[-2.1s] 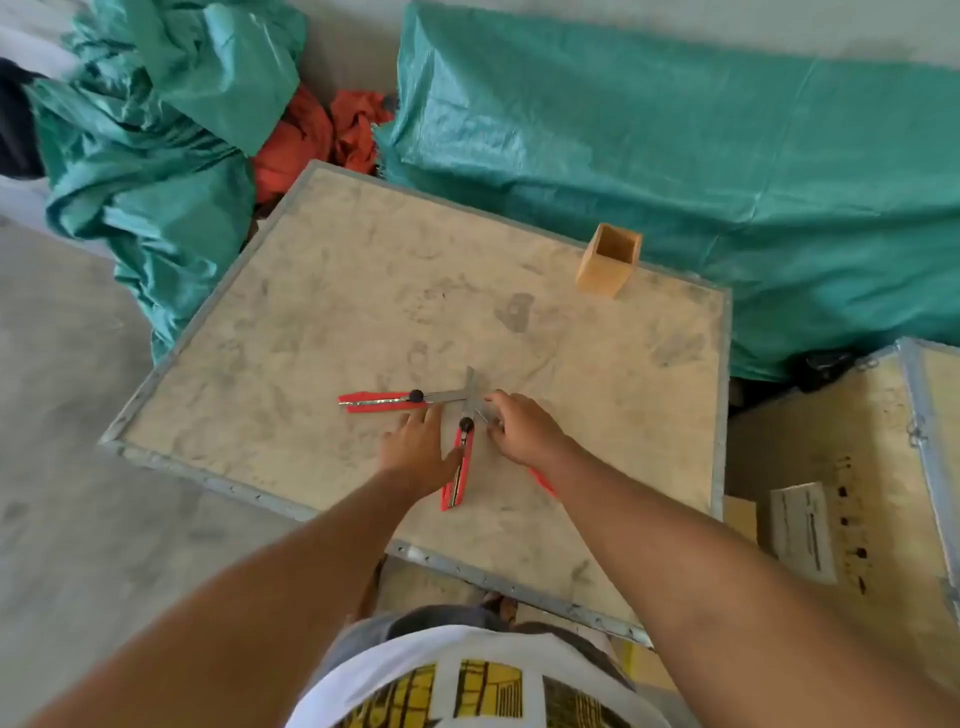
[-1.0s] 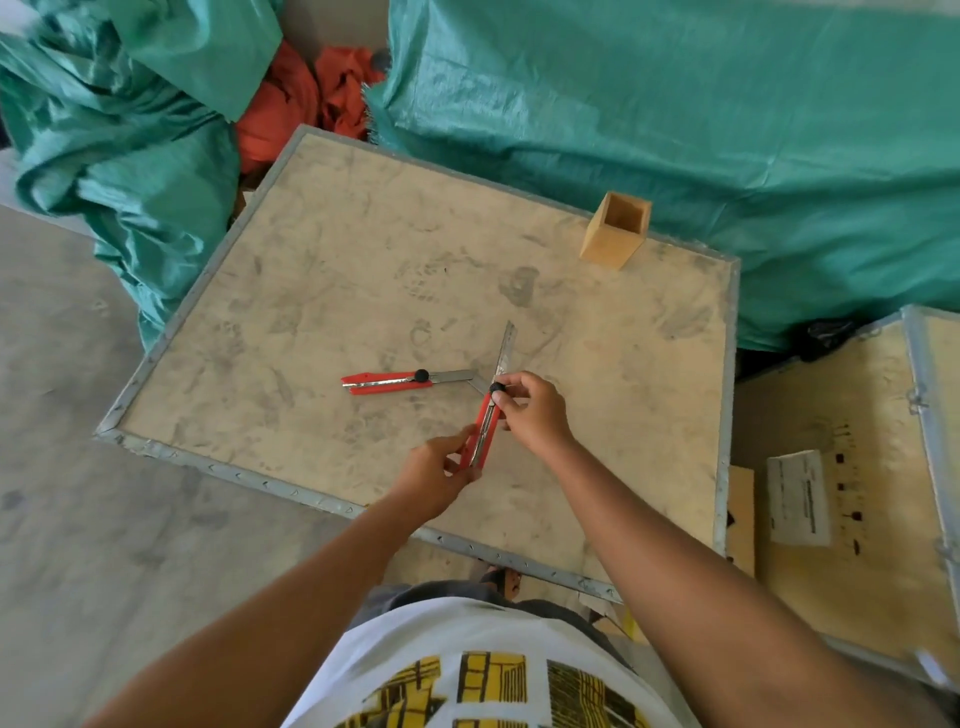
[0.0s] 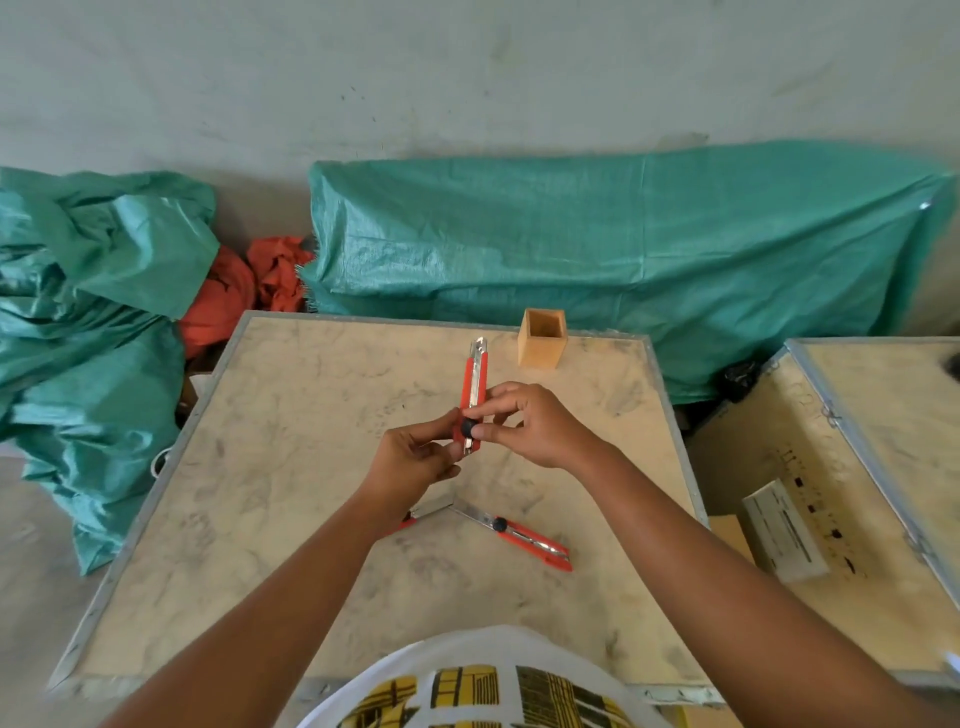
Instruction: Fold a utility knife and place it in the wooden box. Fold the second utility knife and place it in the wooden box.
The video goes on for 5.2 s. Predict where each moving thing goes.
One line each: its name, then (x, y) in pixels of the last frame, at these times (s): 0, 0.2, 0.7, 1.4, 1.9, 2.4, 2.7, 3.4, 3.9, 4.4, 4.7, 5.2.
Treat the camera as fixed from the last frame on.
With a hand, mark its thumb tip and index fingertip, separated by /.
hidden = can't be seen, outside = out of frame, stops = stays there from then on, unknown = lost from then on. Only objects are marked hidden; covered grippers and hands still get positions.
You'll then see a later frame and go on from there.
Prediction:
red utility knife: (474, 395) (480, 390) (494, 388) (534, 347) (569, 287) (554, 305) (554, 316) stops
red utility knife: (402, 522) (402, 522) (402, 522) (402, 522) (402, 522) (402, 522) (402, 522) (402, 522) (321, 493) (329, 495) (326, 469) (353, 435)
left hand: (462, 447)/(466, 413) (469, 442)/(470, 408) (482, 440)/(485, 402) (512, 402)/(520, 365) (548, 320)/(558, 300) (530, 342)/(530, 314) (532, 339)/(530, 310) (442, 413)/(433, 391) (363, 527)/(365, 498) (355, 554)/(377, 534) (366, 532)/(380, 504) (395, 503)/(410, 458)
right hand: (475, 431)/(464, 409) (475, 425)/(476, 410) (486, 424)/(487, 402) (536, 360)/(531, 336) (571, 302)/(567, 287) (559, 318)/(552, 306) (562, 322)/(554, 310) (495, 397)/(494, 384) (397, 524)/(403, 508) (394, 519)/(393, 512) (401, 491)/(403, 480) (432, 446)/(430, 429)

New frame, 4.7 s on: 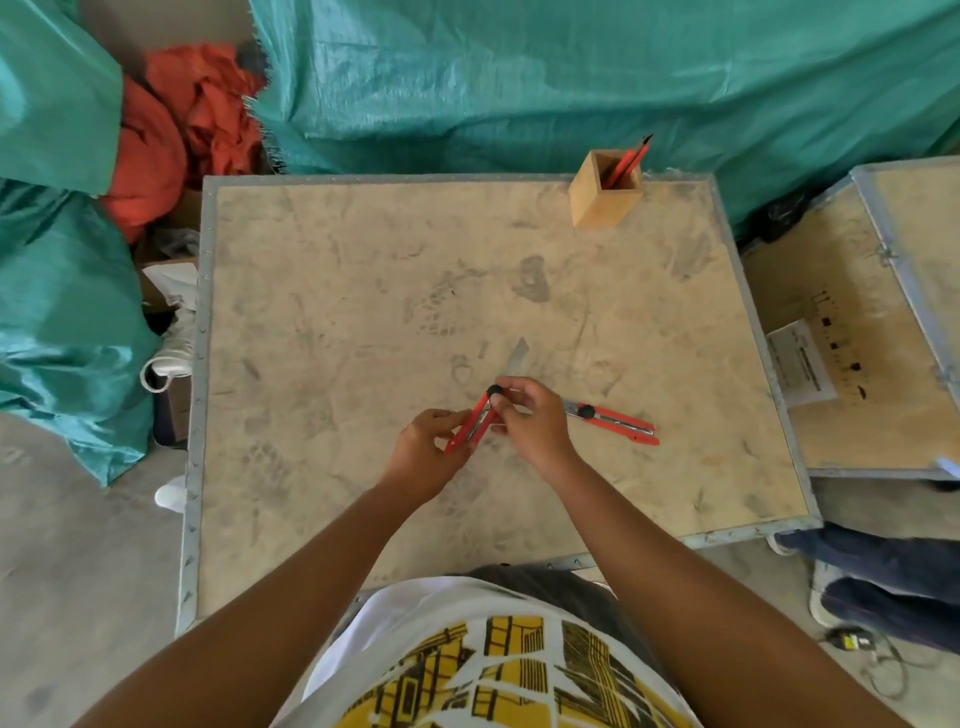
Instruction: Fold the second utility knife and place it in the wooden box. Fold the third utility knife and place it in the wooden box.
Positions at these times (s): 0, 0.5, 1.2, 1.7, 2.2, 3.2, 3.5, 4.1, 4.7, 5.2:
red utility knife: (477, 419) (535, 378) (683, 322) (722, 313) (721, 268) (640, 140) (627, 141) (612, 163) stops
left hand: (469, 447)/(474, 416) (521, 425)/(532, 376) (689, 390)/(678, 341) (724, 387)/(724, 338) (728, 335)/(725, 284) (625, 199)/(593, 149) (614, 197)/(595, 160) (613, 191)/(604, 159) (625, 246)/(600, 221) (620, 433)/(574, 415)
right hand: (494, 399)/(494, 386) (550, 356)/(542, 335) (694, 373)/(695, 354) (739, 368)/(735, 346) (743, 281)/(733, 252) (655, 146)/(650, 130) (642, 144)/(637, 132) (655, 148)/(652, 137) (649, 234)/(647, 221) (619, 397)/(599, 392)

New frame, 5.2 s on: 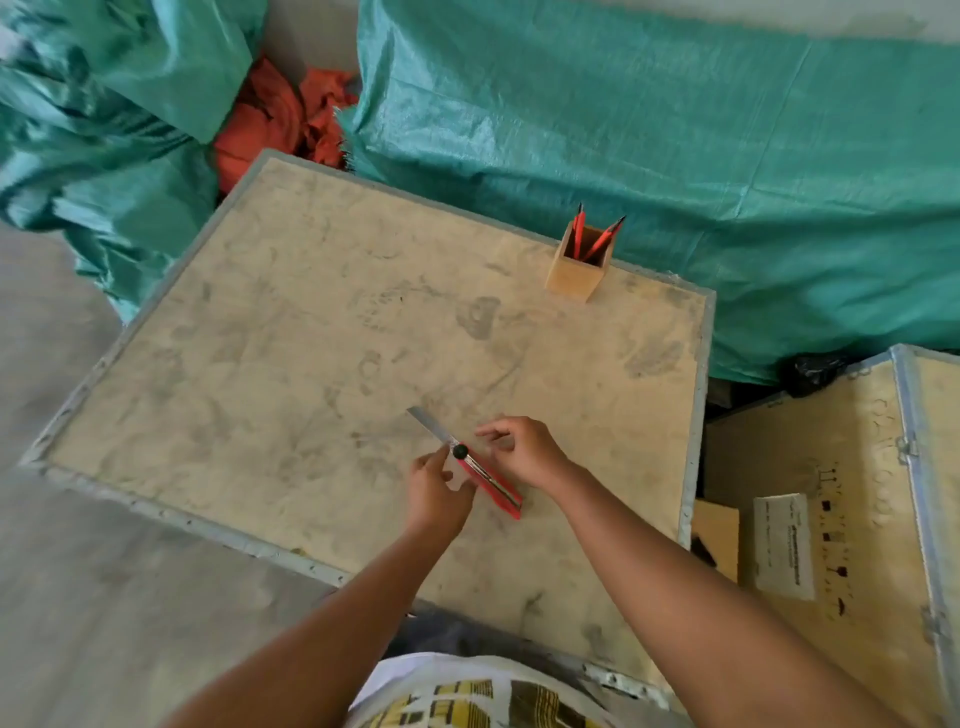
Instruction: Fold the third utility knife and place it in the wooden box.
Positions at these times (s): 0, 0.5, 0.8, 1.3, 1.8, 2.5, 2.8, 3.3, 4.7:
red utility knife: (486, 479) (477, 490) (472, 481) (473, 440) (482, 419) (489, 397) (495, 394) (529, 371) (599, 234)
left hand: (475, 481)/(445, 446) (463, 506)/(468, 484) (460, 502)/(459, 457) (451, 466)/(472, 419) (464, 456)/(474, 411) (471, 437)/(485, 392) (477, 434)/(491, 389) (506, 407)/(528, 363) (589, 260)/(590, 226)
right hand: (493, 448)/(479, 435) (473, 464)/(455, 449) (476, 454)/(459, 440) (480, 400)/(481, 389) (485, 449)/(480, 430) (486, 445)/(485, 413) (490, 446)/(493, 410) (538, 380)/(537, 355) (622, 249)/(620, 233)

